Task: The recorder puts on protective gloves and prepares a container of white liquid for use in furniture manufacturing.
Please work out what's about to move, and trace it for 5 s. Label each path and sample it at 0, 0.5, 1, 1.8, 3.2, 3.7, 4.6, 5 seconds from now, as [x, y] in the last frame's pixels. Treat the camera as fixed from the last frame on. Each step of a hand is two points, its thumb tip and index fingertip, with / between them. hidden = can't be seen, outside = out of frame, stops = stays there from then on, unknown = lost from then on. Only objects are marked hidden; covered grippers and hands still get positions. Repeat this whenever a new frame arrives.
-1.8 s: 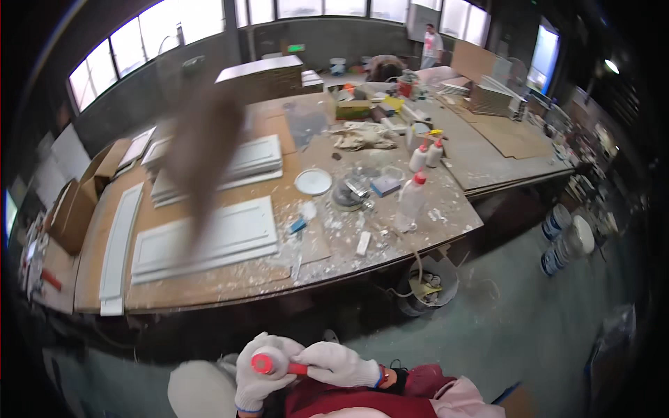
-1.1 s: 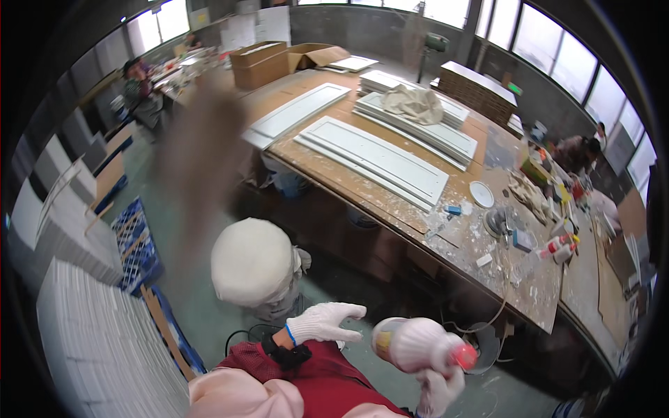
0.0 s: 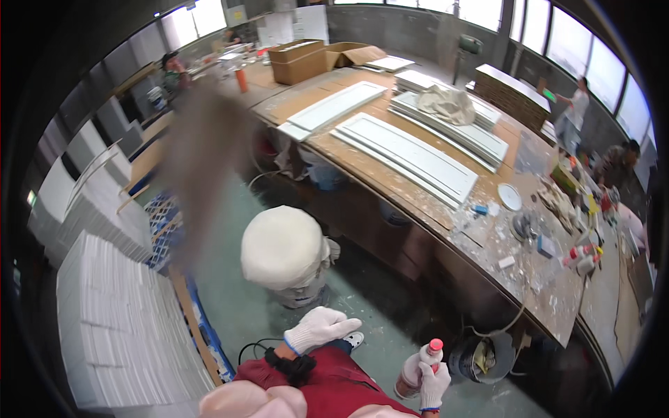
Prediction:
large plastic bottle of white liquid with red handle: [416, 371] [423, 385] [427, 389] [426, 403] [399, 381] [395, 395] [389, 414] outside
red bottle cap: [435, 345] [443, 362] [451, 381] [465, 395] [417, 372] [409, 387] [396, 409] [391, 417]
left hand: [352, 324]/[336, 335] [352, 330]/[337, 345] [348, 338]/[345, 339] [345, 356]/[338, 353] [336, 354]/[331, 348] [344, 354]/[337, 348] [348, 356]/[340, 351] [351, 358]/[340, 352]
right hand: [420, 369]/[428, 367] [426, 384]/[434, 386] [427, 394]/[438, 386] [435, 409]/[441, 410] [397, 386]/[405, 386] [383, 413]/[387, 406] [379, 414]/[381, 417] outside/[387, 416]

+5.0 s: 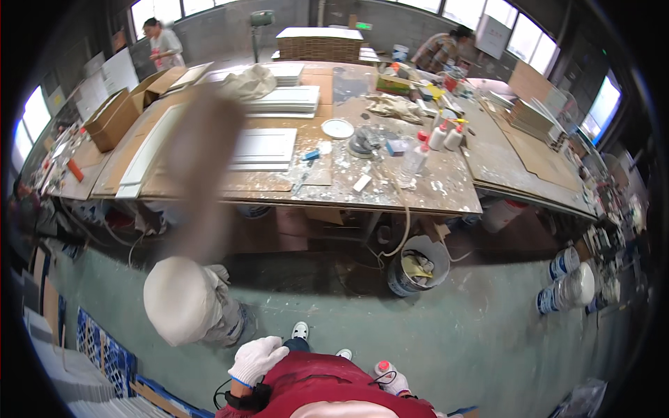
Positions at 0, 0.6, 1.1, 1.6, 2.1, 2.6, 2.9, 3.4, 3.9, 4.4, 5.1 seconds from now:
large plastic bottle of white liquid with red handle: [385, 373] [381, 378] [388, 397] [385, 398] [385, 396] [392, 394] [449, 383] [474, 369] [456, 361] [428, 367] [414, 365]
red bottle cap: [384, 366] [380, 374] [388, 394] [387, 397] [386, 395] [403, 390] [478, 379] [500, 361] [475, 352] [446, 338] [430, 335]
left hand: [285, 350]/[276, 352] [300, 343]/[292, 343] [329, 343]/[327, 333] [336, 349]/[326, 347] [331, 351]/[321, 350] [333, 348]/[323, 347] [342, 346]/[331, 346] [346, 347]/[334, 344] [349, 349]/[338, 346] [342, 351]/[332, 348] [339, 349]/[328, 347]
right hand: [371, 377]/[381, 368] [371, 381]/[378, 383] [376, 402]/[382, 400] [377, 400]/[382, 396] [376, 399]/[383, 397] [390, 394]/[391, 395] [457, 386]/[457, 389] [476, 375]/[482, 375] [457, 365]/[460, 367] [432, 359]/[437, 360] [418, 356]/[428, 354]

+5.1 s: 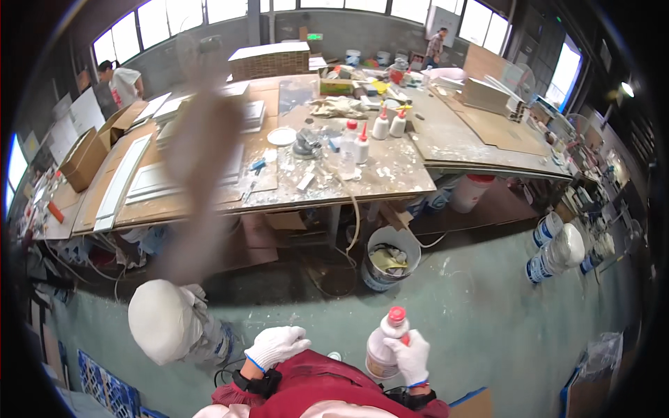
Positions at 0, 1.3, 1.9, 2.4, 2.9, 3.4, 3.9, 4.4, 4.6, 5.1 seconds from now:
large plastic bottle of white liquid with red handle: [385, 348] [385, 339] [400, 341] [418, 353] [455, 323] [495, 294] [525, 271] [539, 250] [542, 239] [557, 203]
red bottle cap: [396, 315] [408, 317] [409, 325] [435, 334] [471, 306] [510, 284] [529, 264] [539, 243] [542, 233] [551, 211]
left hand: [303, 340]/[295, 340] [301, 341]/[291, 341] [315, 340]/[304, 340] [347, 331]/[336, 329] [411, 285]/[399, 285] [466, 261]/[454, 259] [513, 247]/[503, 247] [528, 235]/[519, 235] [537, 224]/[530, 223] [557, 201]/[559, 198]
right hand: [386, 338]/[398, 335] [385, 341]/[397, 336] [397, 344]/[408, 329] [417, 352]/[426, 350] [456, 323]/[464, 325] [498, 294]/[504, 296] [526, 272]/[528, 273] [540, 248]/[538, 247] [543, 237]/[541, 236] [555, 206]/[555, 209]

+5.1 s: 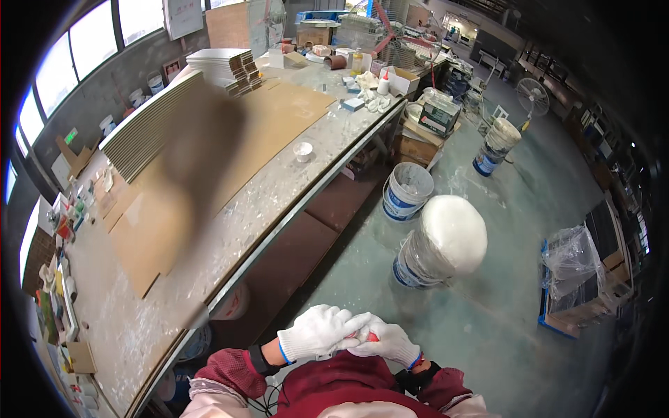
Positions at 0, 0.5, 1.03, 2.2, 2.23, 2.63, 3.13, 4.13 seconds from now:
large plastic bottle of white liquid with red handle: [359, 333] [361, 254] [378, 195] [382, 154] [383, 154] [381, 155] [378, 164] [382, 163]
red bottle cap: [356, 337] [364, 263] [369, 186] hidden hidden hidden [374, 133] [376, 140]
left hand: [355, 343]/[363, 317] [358, 252]/[357, 232] [377, 188]/[368, 176] [368, 140]/[366, 133] [369, 139]/[367, 133] [370, 133]/[364, 130] [381, 138]/[374, 131] [381, 149]/[377, 136]
right hand: [354, 349]/[361, 340] [356, 268]/[360, 264] [376, 211]/[375, 210] [374, 152]/[373, 156] [375, 150]/[374, 156] [368, 150]/[373, 156] [373, 159]/[373, 159] [380, 163]/[376, 162]

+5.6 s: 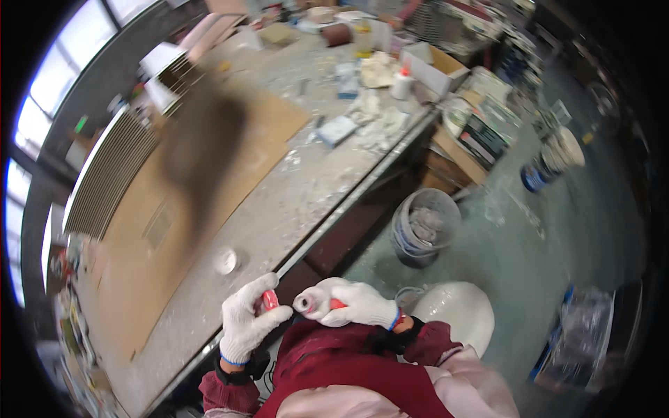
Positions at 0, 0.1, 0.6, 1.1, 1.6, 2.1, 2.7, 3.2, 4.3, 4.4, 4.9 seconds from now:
large plastic bottle of white liquid with red handle: [326, 300] [331, 300] [310, 289] [293, 279] [284, 272] [291, 261] [284, 258] [285, 255] [287, 247] stops
red bottle cap: [270, 300] [260, 302] [223, 328] [208, 327] [203, 328] [198, 334] stops
left hand: [286, 307]/[269, 284] [272, 314]/[263, 287] [228, 335]/[226, 317] [214, 332]/[203, 317] [207, 332]/[200, 318] [201, 336]/[198, 328] stops
right hand: [324, 322]/[325, 299] [328, 317]/[325, 291] [304, 293]/[306, 268] [271, 278]/[294, 259] [258, 269]/[282, 255] [264, 264]/[288, 242] [253, 261]/[282, 239] [255, 261]/[282, 240] [262, 257]/[282, 233] stops

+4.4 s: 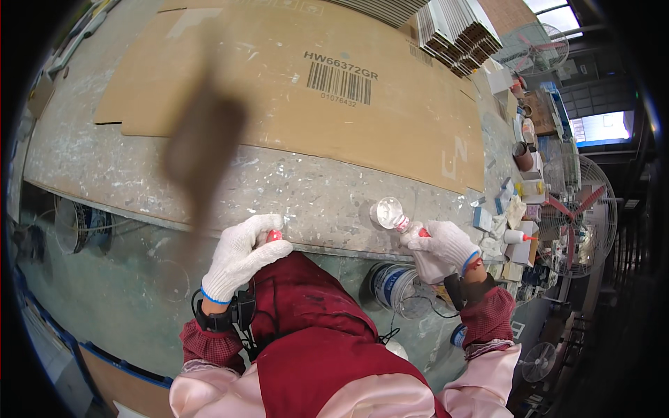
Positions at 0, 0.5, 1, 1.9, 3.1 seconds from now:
large plastic bottle of white liquid with red handle: [429, 260] [430, 259] [424, 261] [405, 272] [400, 297]
red bottle cap: [274, 236] [275, 235] [273, 235] [312, 248] [406, 285]
left hand: [285, 247]/[275, 228] [284, 246]/[276, 228] [284, 246]/[275, 226] [321, 264]/[314, 234] [400, 306]/[416, 276]
right hand: [406, 243]/[423, 241] [406, 243]/[422, 240] [405, 246]/[418, 241] [411, 263]/[417, 268] [392, 309]/[397, 290]

